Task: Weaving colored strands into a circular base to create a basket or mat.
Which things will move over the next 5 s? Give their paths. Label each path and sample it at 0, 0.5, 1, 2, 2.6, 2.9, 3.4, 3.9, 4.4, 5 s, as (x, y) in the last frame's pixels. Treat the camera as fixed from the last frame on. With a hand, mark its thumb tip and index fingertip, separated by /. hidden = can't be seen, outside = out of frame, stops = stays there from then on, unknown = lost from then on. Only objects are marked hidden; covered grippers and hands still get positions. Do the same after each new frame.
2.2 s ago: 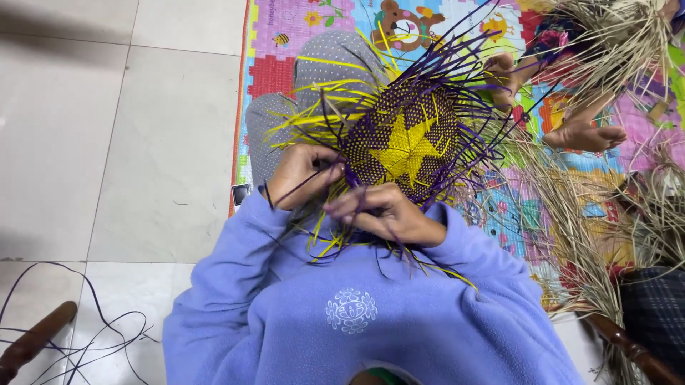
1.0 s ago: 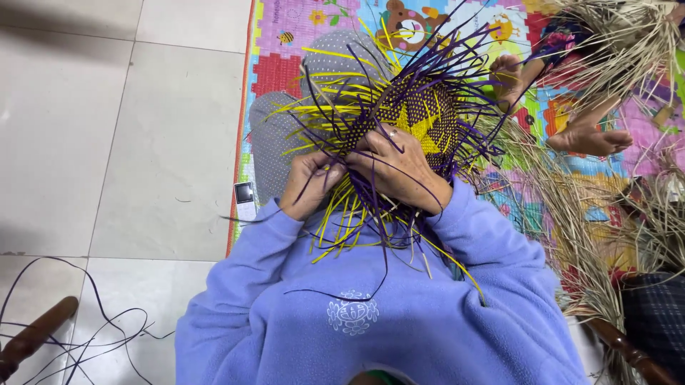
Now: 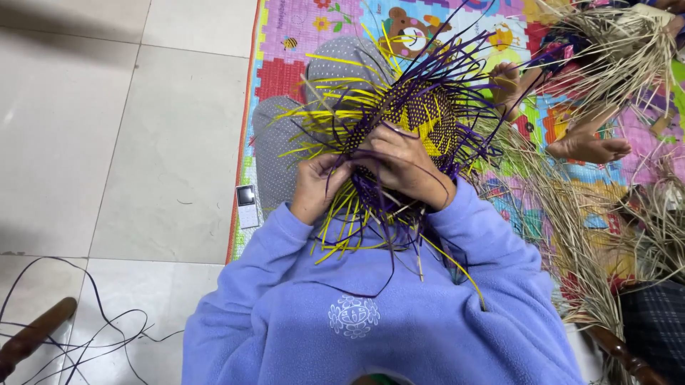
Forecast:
right hand: (356, 155)/(360, 154) (353, 153)/(353, 155) (360, 172)/(361, 171) (358, 166)/(357, 159) (349, 191)/(343, 187) (373, 166)/(365, 155) (356, 161)/(351, 156) (352, 165)/(352, 162) (346, 154)/(345, 153) (354, 149)/(349, 153)

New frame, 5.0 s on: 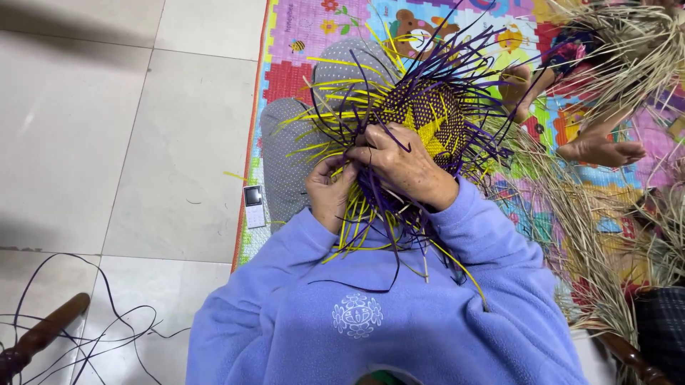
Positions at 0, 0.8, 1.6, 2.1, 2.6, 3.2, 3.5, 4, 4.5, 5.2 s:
purple and yellow woven basket with star pattern: (414, 135) (408, 138) (412, 139) (405, 135) (402, 129) (371, 123) (356, 117) (359, 117) (354, 118) (333, 120)
left hand: (355, 167)/(344, 161) (351, 167)/(346, 162) (353, 167)/(352, 163) (346, 165)/(348, 163) (345, 154)/(345, 156) (317, 142)/(319, 141) (305, 134)/(303, 144) (307, 137)/(306, 143) (296, 145)/(297, 150) (263, 176)/(255, 164)
right hand: (361, 153)/(355, 158) (364, 168)/(359, 164) (359, 178)/(359, 178) (351, 160)/(349, 156) (368, 168)/(366, 166) (664, 101)/(662, 103) outside (457, 130)/(456, 126) (350, 177)/(351, 175) (398, 164)/(399, 162)

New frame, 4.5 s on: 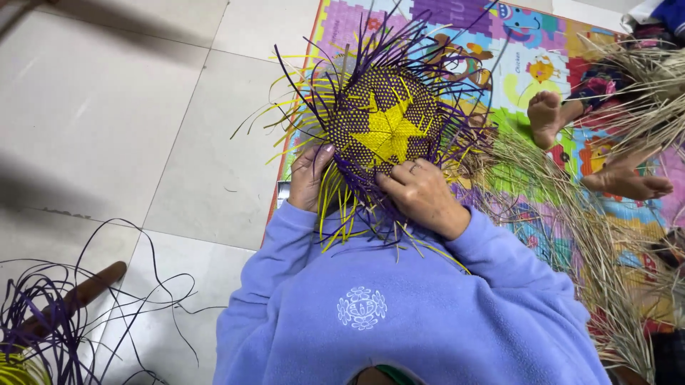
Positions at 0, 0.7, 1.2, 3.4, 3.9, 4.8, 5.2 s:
long loose purple strand: hidden hidden (294, 23) (285, 3) (291, 3) (296, 7) (315, 12)
left hand: (330, 147)/(330, 152) (296, 173)/(290, 161) (374, 236)/(380, 205) unknown
right hand: (380, 181)/(381, 179) (429, 171)/(430, 169) (380, 206)/(382, 202) (412, 224)/(411, 223) (410, 223)/(410, 222) (404, 231)/(407, 226) (410, 229)/(396, 215)

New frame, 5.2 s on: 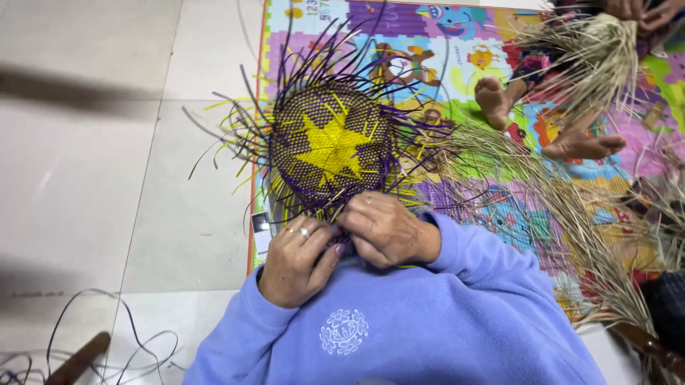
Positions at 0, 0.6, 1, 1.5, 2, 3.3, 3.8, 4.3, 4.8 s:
purple and yellow woven basket with star pattern: (332, 147) (332, 147) (332, 147) (332, 147) (332, 147) (332, 147) (360, 144) (441, 143) (468, 119)
long loose purple strand: (248, 48) hidden hidden hidden hidden hidden (261, 183) stops
left hand: (342, 243)/(338, 236) (314, 252)/(313, 248) (319, 253)/(320, 251) (326, 255)/(334, 257) (276, 236)/(276, 236) (164, 306)/(159, 313) (198, 268)/(192, 267) (337, 207)/(337, 186) (365, 219)/(363, 206)
right hand: (353, 237)/(342, 226) (321, 239)/(298, 227) (306, 244)/(285, 237) (318, 250)/(303, 234) (362, 198)/(354, 192) unknown

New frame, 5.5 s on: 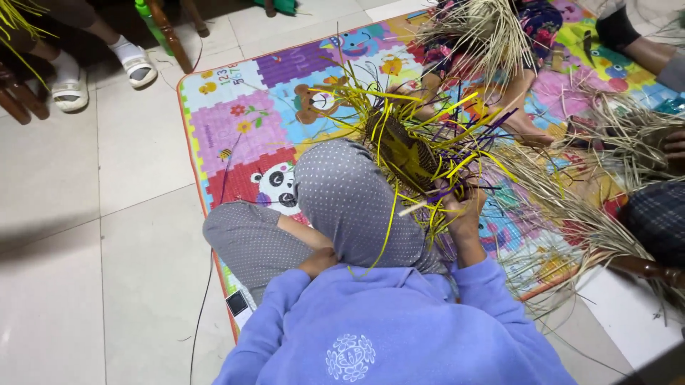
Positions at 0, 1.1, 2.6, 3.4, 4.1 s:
purple and yellow woven basket with star pattern: (407, 150) (390, 166) (347, 190) (421, 148) (416, 156)
left hand: (338, 257)/(335, 260) (324, 257)/(322, 254) (319, 252)/(321, 251) (317, 251)/(319, 246) (192, 299)/(173, 298)
right hand: (440, 181)/(448, 179) (419, 190)/(428, 189) (394, 208)/(397, 204) (461, 170)/(477, 167) (461, 182)/(479, 178)

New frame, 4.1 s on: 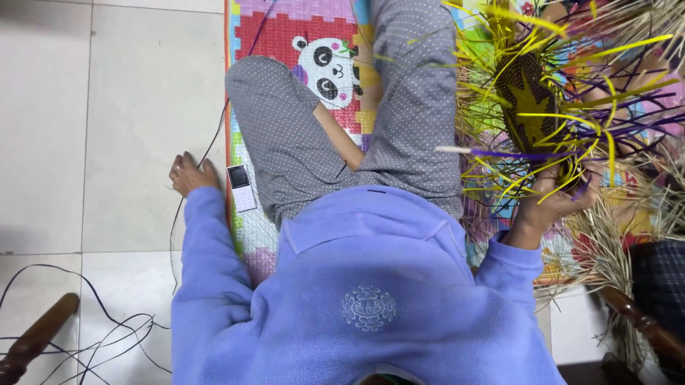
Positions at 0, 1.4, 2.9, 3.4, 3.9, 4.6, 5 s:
purple and yellow woven basket with star pattern: (535, 107) (420, 104) (391, 105) (378, 117) stops
left hand: (205, 162)/(186, 154) (188, 231)/(180, 230) (305, 121)/(288, 119) (340, 133)/(321, 126) (337, 139)/(323, 132) stops
right hand: (560, 160)/(588, 166) (396, 188)/(389, 177) (395, 187)/(387, 181) (438, 232)/(432, 199) (394, 138)/(393, 131) (394, 136)/(388, 127) (390, 138)/(385, 127)

